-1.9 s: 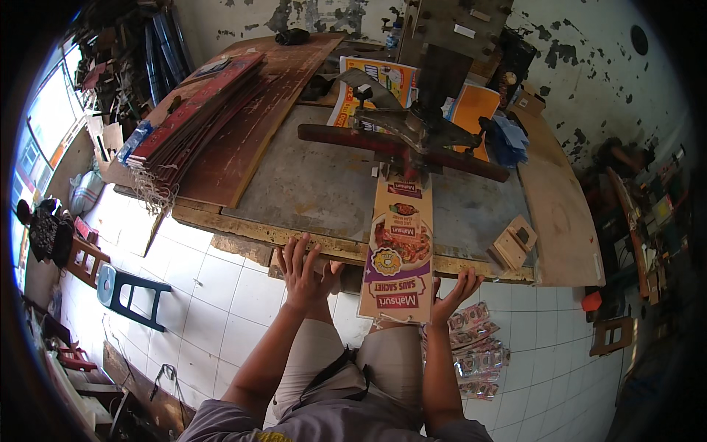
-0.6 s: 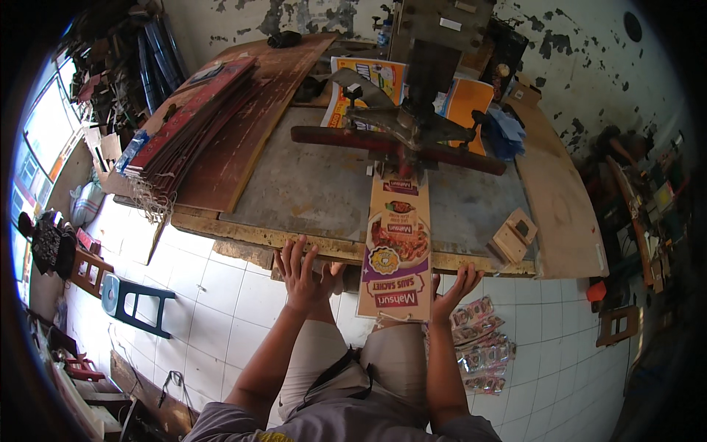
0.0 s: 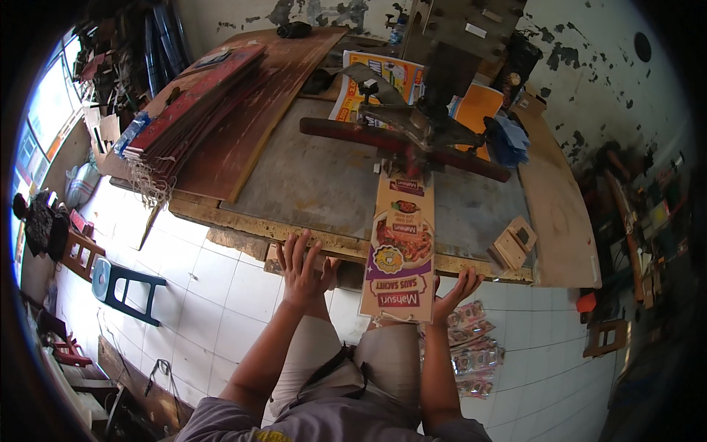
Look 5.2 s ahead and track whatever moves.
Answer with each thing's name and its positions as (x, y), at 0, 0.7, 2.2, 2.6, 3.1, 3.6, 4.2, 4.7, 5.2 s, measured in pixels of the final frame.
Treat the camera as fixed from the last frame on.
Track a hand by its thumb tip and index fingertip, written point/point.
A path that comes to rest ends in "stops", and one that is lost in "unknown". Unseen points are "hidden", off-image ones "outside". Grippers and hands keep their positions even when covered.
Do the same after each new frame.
Mahsuri printed cardboard hanger strip: (403, 236) (403, 236) (403, 236) (404, 237) (406, 225) (406, 224) (409, 228) (416, 240) (414, 222)
left hand: (327, 261)/(317, 242) (322, 262)/(314, 242) (339, 270)/(324, 243) (385, 320)/(382, 264) (387, 301)/(380, 249) (369, 243)/(370, 207) (396, 119)/(399, 110) (407, 100)/(414, 93) (408, 81)/(418, 81)
right hand: (437, 277)/(461, 269) (436, 278)/(460, 270) (443, 321)/(456, 278) (404, 328)/(426, 275) (404, 309)/(429, 262) (403, 308)/(424, 258) (403, 316)/(425, 267) (409, 326)/(431, 282) (411, 308)/(437, 271)

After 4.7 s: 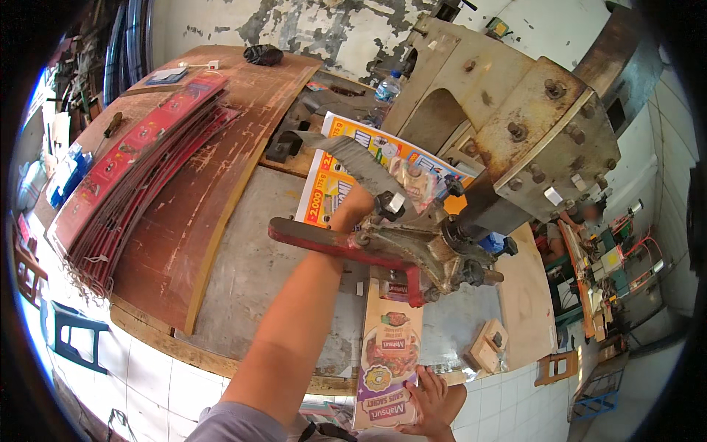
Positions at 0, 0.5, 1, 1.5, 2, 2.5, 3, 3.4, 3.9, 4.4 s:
Mahsuri printed cardboard hanger strip: (392, 346) (394, 336) (393, 328) (393, 325) (389, 319) stops
left hand: (391, 183)/(398, 171) (402, 168)/(410, 162) (398, 161)/(403, 153) (400, 159)/(405, 151) (375, 169)/(384, 161) (315, 204)/(319, 191) (357, 375)/(355, 330) (360, 379)/(363, 336) (361, 373)/(363, 331) (363, 369)/(363, 328)
right hand: (390, 426)/(407, 384) (393, 416)/(413, 376) (398, 405)/(416, 365) (397, 402)/(415, 360) (394, 397)/(416, 354) (387, 382)/(409, 343) (390, 382)/(413, 341) (390, 381)/(414, 336) (390, 377)/(414, 332) (392, 377)/(415, 329)

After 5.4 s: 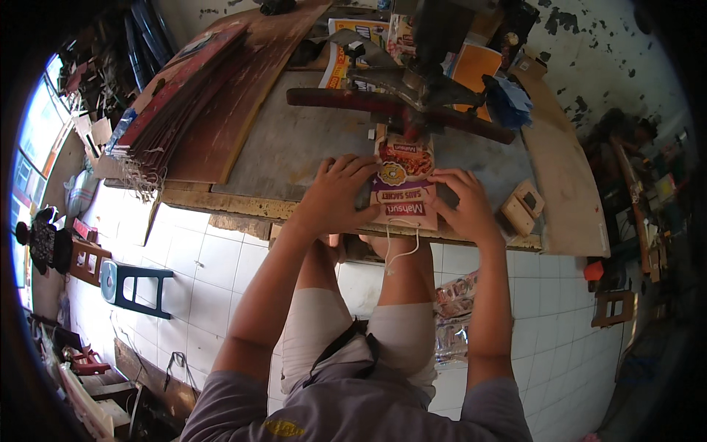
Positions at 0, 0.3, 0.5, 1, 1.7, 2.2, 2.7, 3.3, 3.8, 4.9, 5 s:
left hand: (375, 206)/(377, 166) (373, 202)/(377, 164) (373, 202)/(377, 163) (374, 200)/(376, 162) (378, 222)/(372, 162) (386, 231)/(372, 157) (386, 222)/(375, 165) (381, 217)/(374, 164) stops

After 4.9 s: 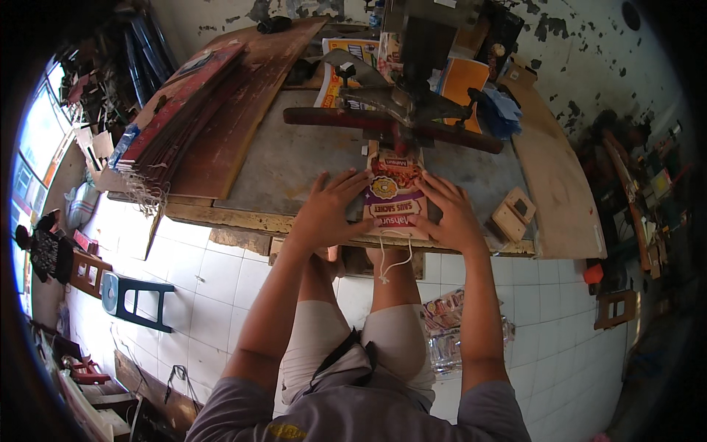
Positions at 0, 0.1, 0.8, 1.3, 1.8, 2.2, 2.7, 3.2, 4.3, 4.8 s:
wooden block jig: (511, 214) (511, 214) (511, 214) (511, 214) (515, 214) (426, 197) (398, 197) stops
left hand: (374, 225)/(369, 176) (374, 225)/(369, 176) (369, 215)/(365, 173) (368, 214)/(366, 175) (369, 219)/(366, 180) (368, 219)/(365, 180) (366, 219)/(366, 179) (356, 216)/(359, 176) (504, 202)/(506, 171) (512, 193)/(511, 175)
right hand: (412, 220)/(421, 183) (412, 218)/(421, 183) (418, 204)/(425, 184) (460, 199)/(470, 181) (503, 227)/(508, 208) (414, 243)/(412, 215) (448, 211)/(458, 187) (509, 194)/(512, 187) (520, 192)/(520, 180) (531, 187)/(532, 181)

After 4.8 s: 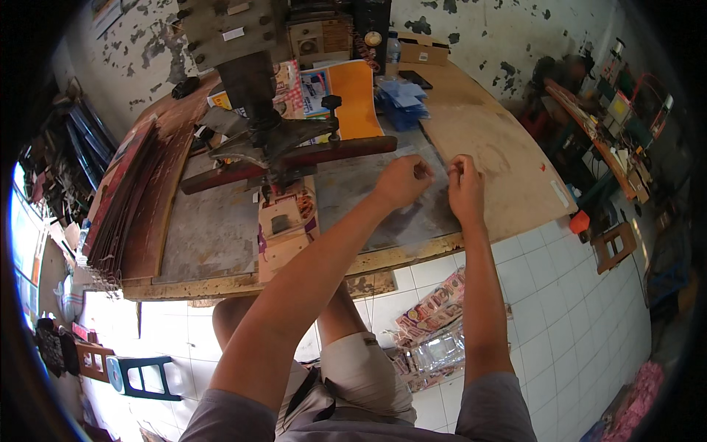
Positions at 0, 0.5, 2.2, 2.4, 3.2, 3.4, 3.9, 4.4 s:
clear plastic pouch: (437, 199) (426, 195) (292, 220) (290, 218) (288, 212) stops
left hand: (432, 185)/(426, 165) (414, 156)/(404, 156) (257, 238)/(250, 214) (260, 235)/(250, 213) (258, 240)/(264, 223) (258, 241)/(263, 223) (260, 241)/(264, 223) (257, 236)/(254, 218)
right hand: (453, 170)/(453, 163) (451, 184)/(451, 170) (327, 212)/(325, 187) (321, 210)/(324, 187) (318, 213)/(317, 206) stops

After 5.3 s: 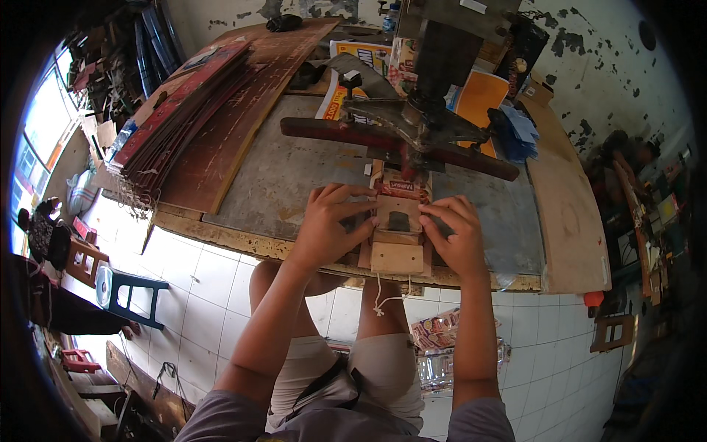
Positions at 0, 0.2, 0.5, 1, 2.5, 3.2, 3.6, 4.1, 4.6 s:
Mahsuri printed cardboard hanger strip: (400, 191) (400, 191) (400, 191) (400, 191) (401, 206) (399, 203) (399, 194) (389, 217) (391, 216)
wooden block jig: (398, 234) (398, 234) (398, 234) (398, 234) (494, 224) (425, 271) (403, 239) (403, 200) (402, 199)
left hand: (369, 224)/(375, 204) (370, 223)/(376, 205) (369, 222)/(376, 203) (361, 209)/(365, 191) (415, 295)/(421, 258) (412, 302)/(418, 268) (407, 296)/(411, 273) (410, 294)/(422, 258) (409, 298)/(425, 262)
right hand: (423, 220)/(425, 209) (423, 220)/(426, 210) (424, 218)/(426, 209) (430, 224)/(435, 210) (482, 252)/(488, 238) (420, 318)/(426, 295) (402, 282)/(403, 259) (402, 220)/(400, 199) (401, 219)/(402, 198)

